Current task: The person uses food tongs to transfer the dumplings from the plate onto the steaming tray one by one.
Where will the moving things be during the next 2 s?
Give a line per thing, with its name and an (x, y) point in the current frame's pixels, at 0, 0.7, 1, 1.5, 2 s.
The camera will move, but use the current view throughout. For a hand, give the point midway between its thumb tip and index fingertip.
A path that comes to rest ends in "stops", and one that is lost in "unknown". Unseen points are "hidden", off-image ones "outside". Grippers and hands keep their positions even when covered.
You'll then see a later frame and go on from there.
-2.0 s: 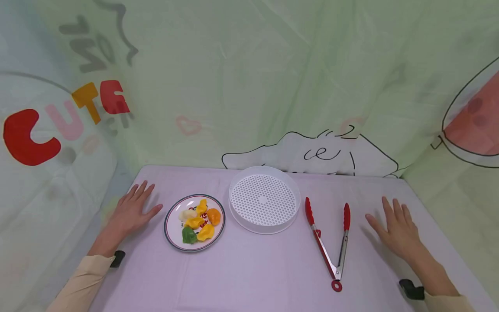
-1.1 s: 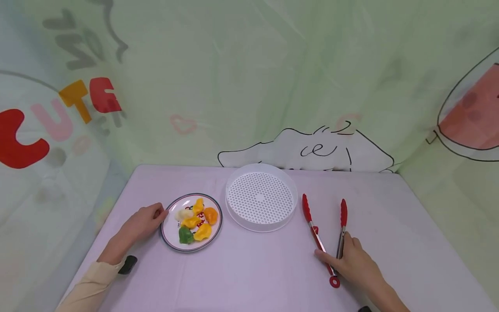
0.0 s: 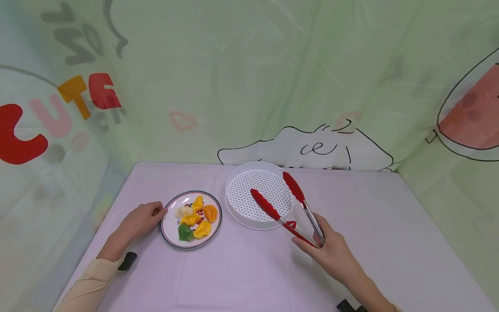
red-tipped metal tongs: (296, 215) (234, 240) (230, 238) (232, 235) (236, 234)
yellow dumpling: (203, 229) (203, 229) (203, 229) (206, 223) (207, 219)
right hand: (312, 226) (257, 249) (254, 245) (256, 244) (260, 244)

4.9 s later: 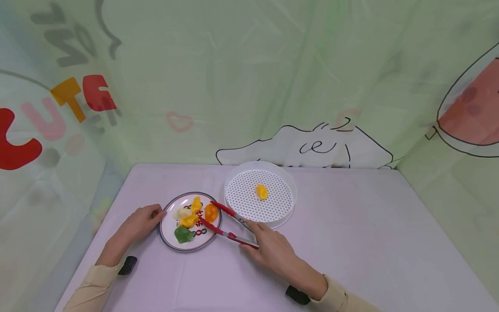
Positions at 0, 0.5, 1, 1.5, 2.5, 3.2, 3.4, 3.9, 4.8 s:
red-tipped metal tongs: (233, 227) (232, 227) (232, 227) (231, 227) (242, 212) (267, 202) (268, 203) (266, 202) (218, 243)
orange dumpling: (211, 213) (210, 214) (209, 216) (208, 217) (215, 198) (247, 193) stops
right hand: (254, 234) (252, 235) (252, 235) (252, 235) (262, 221) (287, 211) (288, 213) (286, 211) (239, 247)

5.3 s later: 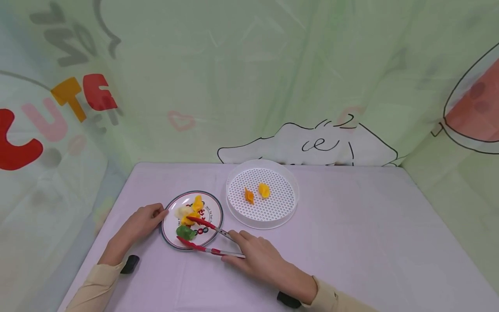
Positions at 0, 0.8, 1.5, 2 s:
red-tipped metal tongs: (217, 241) (217, 240) (226, 229) (244, 209)
green dumpling: (186, 232) (187, 230) (193, 216) (212, 194)
right hand: (237, 247) (239, 247) (247, 236) (264, 220)

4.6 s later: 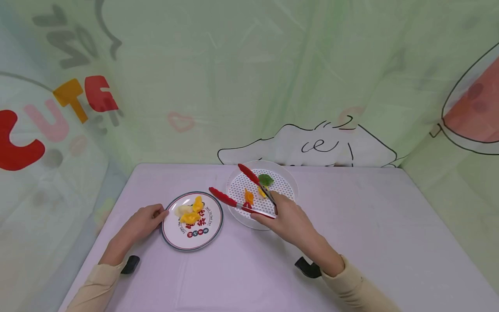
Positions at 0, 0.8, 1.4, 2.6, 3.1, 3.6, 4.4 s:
red-tipped metal tongs: (252, 197) (220, 211) (219, 214) (242, 194) (266, 185) (266, 189) (260, 186)
yellow dumpling: (198, 204) (198, 204) (199, 204) (221, 180) (248, 170) (249, 178) (249, 180)
right hand: (272, 205) (238, 220) (239, 225) (260, 204) (284, 193) (283, 197) (279, 195)

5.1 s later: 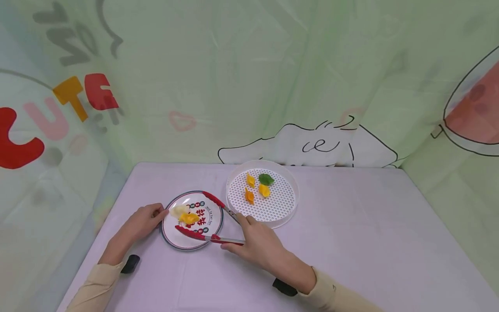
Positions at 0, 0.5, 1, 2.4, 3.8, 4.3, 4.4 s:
red-tipped metal tongs: (219, 224) (214, 230) (214, 229) (254, 205) (288, 208) (268, 199) (259, 200)
yellow dumpling: (189, 218) (189, 218) (191, 218) (228, 191) (262, 202) stops
right hand: (240, 231) (233, 236) (234, 237) (274, 213) (311, 214) (289, 208) (280, 208)

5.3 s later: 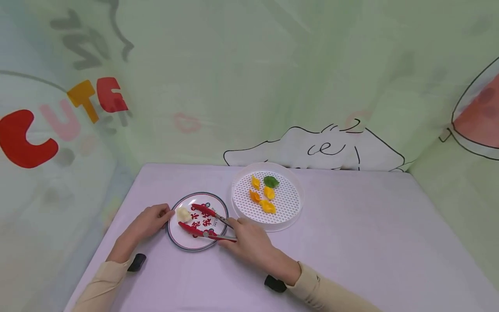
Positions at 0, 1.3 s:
red-tipped metal tongs: (213, 226) (222, 217)
white dumpling: (183, 214) (188, 203)
right hand: (233, 232) (241, 225)

